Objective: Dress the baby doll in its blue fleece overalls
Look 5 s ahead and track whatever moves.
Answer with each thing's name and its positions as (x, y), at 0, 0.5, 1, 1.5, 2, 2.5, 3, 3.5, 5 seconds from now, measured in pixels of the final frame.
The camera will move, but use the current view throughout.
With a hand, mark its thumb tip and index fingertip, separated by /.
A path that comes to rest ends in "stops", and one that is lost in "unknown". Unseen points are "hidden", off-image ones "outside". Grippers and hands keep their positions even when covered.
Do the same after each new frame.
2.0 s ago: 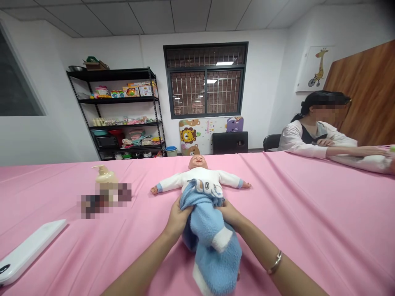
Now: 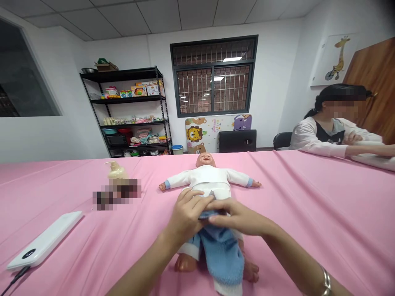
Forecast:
blue fleece overalls: (216, 236) (216, 232) (222, 255) (213, 233) (211, 225) (218, 221) (214, 225) (214, 223) (217, 220)
left hand: (211, 215)/(214, 198) (203, 230)/(214, 224) (224, 238)/(233, 243) (211, 208)/(217, 197) (217, 195)/(215, 194) (217, 208)/(222, 191) (213, 198)/(216, 197) (213, 198)/(218, 195) (226, 206)/(223, 190)

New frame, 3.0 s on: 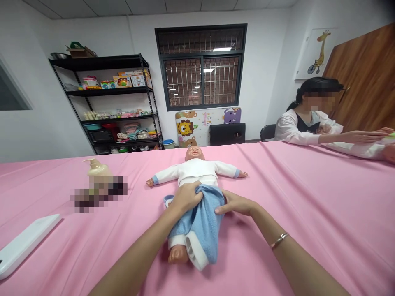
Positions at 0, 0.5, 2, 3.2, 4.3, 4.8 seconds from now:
blue fleece overalls: (201, 217) (201, 215) (204, 212) (199, 209) stops
left hand: (201, 192)/(203, 190) (200, 192)/(205, 188) (212, 198)/(210, 183) (206, 187)/(201, 178) (177, 188)/(173, 178) (180, 190)/(180, 192)
right hand: (218, 213)/(205, 191) (215, 200)/(207, 195) (215, 190)/(214, 187) unknown

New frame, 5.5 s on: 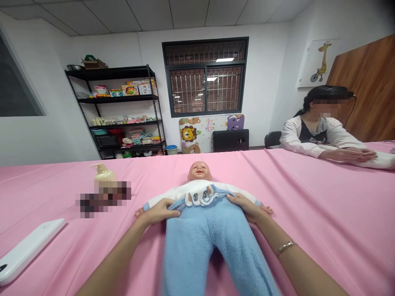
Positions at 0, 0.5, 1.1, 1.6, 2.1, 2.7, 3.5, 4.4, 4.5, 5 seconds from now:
blue fleece overalls: (211, 233) (211, 228) (212, 228) (203, 233) (205, 236) (209, 241) (210, 228) (212, 228) (210, 227) (209, 231)
left hand: (182, 212)/(179, 213) (187, 197)/(190, 192) (178, 194)/(180, 193) (183, 199)/(181, 191) unknown
right hand: (227, 196)/(219, 195) (219, 192)/(218, 191) (226, 185)/(228, 184) (174, 186)/(164, 184) (157, 188)/(155, 180) (168, 188)/(169, 187) (189, 170)/(197, 176) (231, 193)/(231, 188) (237, 203)/(240, 184) (243, 185)/(260, 166)

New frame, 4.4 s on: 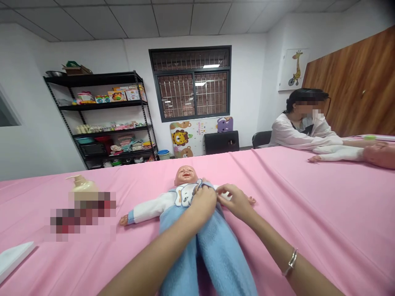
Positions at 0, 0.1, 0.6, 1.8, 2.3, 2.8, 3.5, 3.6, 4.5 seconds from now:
blue fleece overalls: (201, 235) (199, 234) (197, 239) (193, 235) (201, 241) (195, 229) (198, 228) (198, 229) (199, 226)
left hand: (211, 198)/(215, 192) (207, 194)/(207, 185) (207, 197)/(207, 193) (228, 214)/(230, 204) (206, 196)/(199, 192) (178, 194)/(176, 204) (172, 202)/(170, 209) (172, 203)/(170, 212) (167, 206)/(168, 203)
right hand: (218, 196)/(218, 192) (226, 206)/(228, 186) (230, 187)/(245, 167) (206, 183)/(211, 183) (208, 194)/(208, 187) (204, 186)/(205, 181) (213, 187)/(216, 196) (208, 192)/(214, 197) outside

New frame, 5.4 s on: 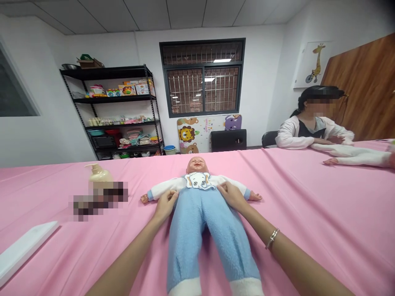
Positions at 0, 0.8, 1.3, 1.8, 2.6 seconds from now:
left hand: (179, 193)/(179, 197) (187, 182)/(190, 180) (188, 179)/(185, 181) (185, 179)/(187, 179) (182, 178)/(184, 178)

